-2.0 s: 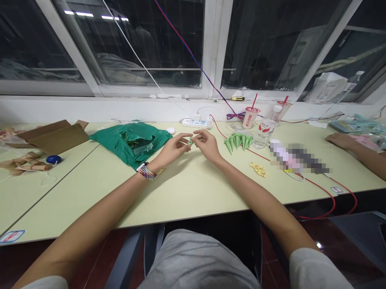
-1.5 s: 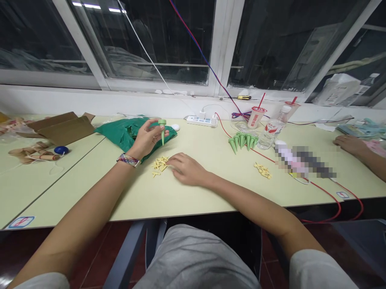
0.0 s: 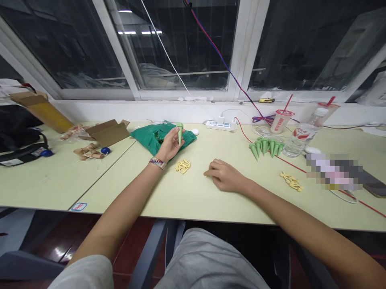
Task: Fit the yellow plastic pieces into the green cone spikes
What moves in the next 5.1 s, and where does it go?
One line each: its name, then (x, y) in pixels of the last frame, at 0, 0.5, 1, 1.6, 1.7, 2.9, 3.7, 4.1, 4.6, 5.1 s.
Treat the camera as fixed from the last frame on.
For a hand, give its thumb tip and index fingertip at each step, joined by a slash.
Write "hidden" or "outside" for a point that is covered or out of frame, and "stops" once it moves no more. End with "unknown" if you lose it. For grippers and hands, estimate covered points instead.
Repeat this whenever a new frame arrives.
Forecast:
green cone spike: (180, 133) (182, 136) (205, 152) (212, 159) (211, 158) (215, 158) (215, 157) (210, 155) stops
yellow plastic valve piece: (206, 175) (215, 169) (218, 156) (215, 157) (217, 157) (218, 154) (219, 154) (215, 151) (216, 153) (216, 154)
small yellow plastic pin: hidden hidden hidden hidden hidden hidden hidden hidden (294, 177) (266, 154)
left hand: (179, 127)/(179, 129) (183, 130)/(183, 131) (207, 150)/(206, 143) (217, 159)/(210, 149) (217, 160)/(209, 149) (215, 156)/(209, 151) (217, 156)/(211, 150) (213, 151)/(210, 146) (215, 155)/(213, 146) (217, 157)/(215, 149)
right hand: (214, 175)/(204, 177) (220, 170)/(216, 171) (219, 156)/(217, 154) (217, 157)/(216, 158) (217, 157)/(219, 157) (218, 157)/(220, 156) (219, 157)/(220, 155) (243, 156)/(242, 153) (296, 178)/(295, 180) (267, 155)/(266, 154)

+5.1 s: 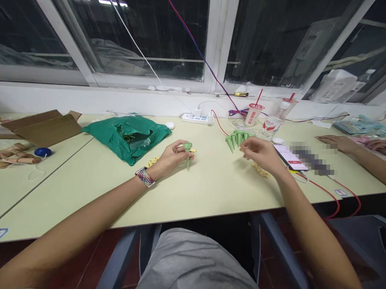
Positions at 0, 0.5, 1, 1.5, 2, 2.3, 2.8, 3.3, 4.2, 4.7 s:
small yellow plastic pin: (241, 148) (197, 151) (198, 154) (197, 153) (197, 153) (197, 154) stops
right hand: (241, 149)/(241, 149) (198, 152)/(198, 152) (197, 155)/(197, 154) (198, 155)/(197, 155) (197, 156)/(198, 153) (201, 150)/(200, 161) (200, 153)/(200, 156) (199, 155)/(200, 160) stops

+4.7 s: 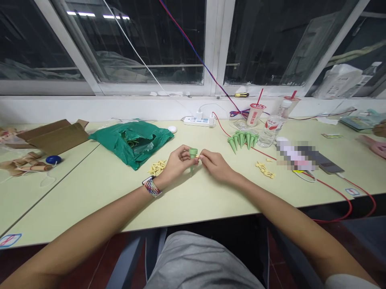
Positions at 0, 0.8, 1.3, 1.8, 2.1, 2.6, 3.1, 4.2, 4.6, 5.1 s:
green cone spike: (192, 158) (197, 156) (199, 145) stops
green cone spike: (232, 144) (232, 144) (232, 144) (232, 144) (232, 144) (232, 144) (232, 144) (204, 140) (184, 145) (159, 139)
yellow plastic valve piece: (198, 157) (202, 154) (203, 143) (204, 143) (204, 142) (203, 141) (203, 142) hidden hidden (203, 143)
small yellow plastic pin: (200, 158) hidden hidden hidden hidden hidden hidden hidden hidden (205, 144)
left hand: (201, 159)/(195, 154) (195, 154)/(193, 148) (188, 155)/(189, 151) (189, 155)/(189, 152) (190, 155)/(190, 153) (190, 156)/(190, 153) (190, 156)/(191, 153) (191, 149)/(190, 146) (184, 143)/(185, 143) (155, 131)/(158, 129)
right hand: (200, 156)/(203, 164) (204, 152)/(205, 157) (205, 141)/(205, 145) (205, 142)/(205, 144) (204, 144)/(204, 144) (204, 144)/(204, 144) (205, 145)/(204, 143) (203, 142)/(206, 135) (181, 147)/(183, 139) (168, 173)/(162, 172)

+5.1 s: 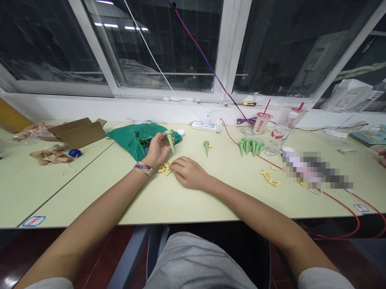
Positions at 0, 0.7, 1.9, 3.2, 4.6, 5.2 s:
green cone spike: (171, 140) (171, 141) (185, 148) (192, 152) (189, 149) (191, 152)
yellow plastic valve piece: hidden (168, 169) (193, 148) (195, 149) (193, 147) (195, 150)
small yellow plastic pin: hidden hidden hidden hidden (271, 165) (208, 150)
left hand: (166, 133)/(169, 131) (168, 134)/(172, 131) (182, 141)/(185, 138) (190, 149)/(190, 143) (194, 146)/(194, 138) (197, 151)/(196, 146)
right hand: (175, 173)/(170, 172) (173, 173)/(168, 173) (195, 148)/(193, 147) (193, 149)/(195, 148) (277, 170)/(271, 168) (206, 151)/(209, 151)

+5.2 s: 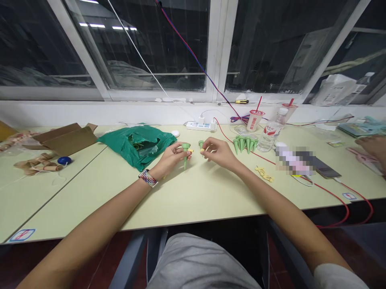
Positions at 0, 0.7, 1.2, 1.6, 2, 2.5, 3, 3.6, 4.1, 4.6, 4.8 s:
green cone spike: (185, 153) (188, 158) (190, 158) (192, 158) (192, 158) (192, 158) (193, 158) (193, 159) (196, 158) stops
yellow plastic valve piece: (190, 151) (193, 154) (195, 154) (195, 156) (196, 155) stops
small yellow plastic pin: (202, 151) (197, 156) stops
left hand: (191, 152)/(190, 147) (195, 156)/(194, 151) (196, 156)/(195, 152) (198, 157)/(194, 152) (197, 157)/(193, 152) (198, 158)/(195, 153) (199, 158)/(196, 154) (198, 159)/(196, 155) (199, 161)/(196, 151) stops
right hand: (200, 152)/(204, 151) (195, 156)/(198, 157) (197, 157)/(197, 159) (198, 156)/(200, 162) (196, 157)/(199, 157) (200, 155)/(202, 161) (198, 153)/(201, 164) (197, 155)/(201, 163) (197, 153)/(202, 162) (199, 158)/(199, 159) (200, 158)/(198, 160)

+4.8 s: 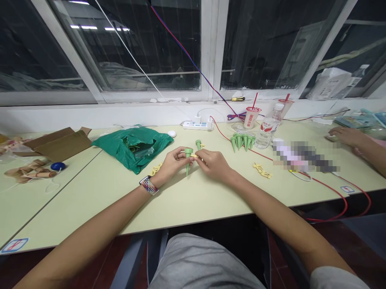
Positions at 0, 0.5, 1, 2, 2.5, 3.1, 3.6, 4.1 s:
green cone spike: (188, 159) (188, 159) (208, 147) stops
green cone spike: (233, 143) (233, 143) (233, 143) (233, 143) (233, 143) (234, 137) (189, 149) (165, 147)
yellow plastic valve piece: (193, 156) (193, 155) (212, 145) (210, 147) stops
small yellow plastic pin: (196, 157) (196, 157) hidden hidden (212, 149) stops
left hand: (195, 158)/(193, 152) (195, 158)/(194, 153) (186, 152)/(186, 151) (187, 152)/(187, 153) (186, 152)/(186, 152) (186, 152)/(186, 151) (185, 147)/(185, 144) (163, 136)/(166, 135)
right hand: (197, 158)/(195, 160) (196, 157)/(195, 158) (213, 146)/(213, 147) (211, 147)/(211, 148) (217, 141)/(219, 141) (232, 142)/(231, 136) (191, 155)/(189, 142) (182, 161)/(176, 155)

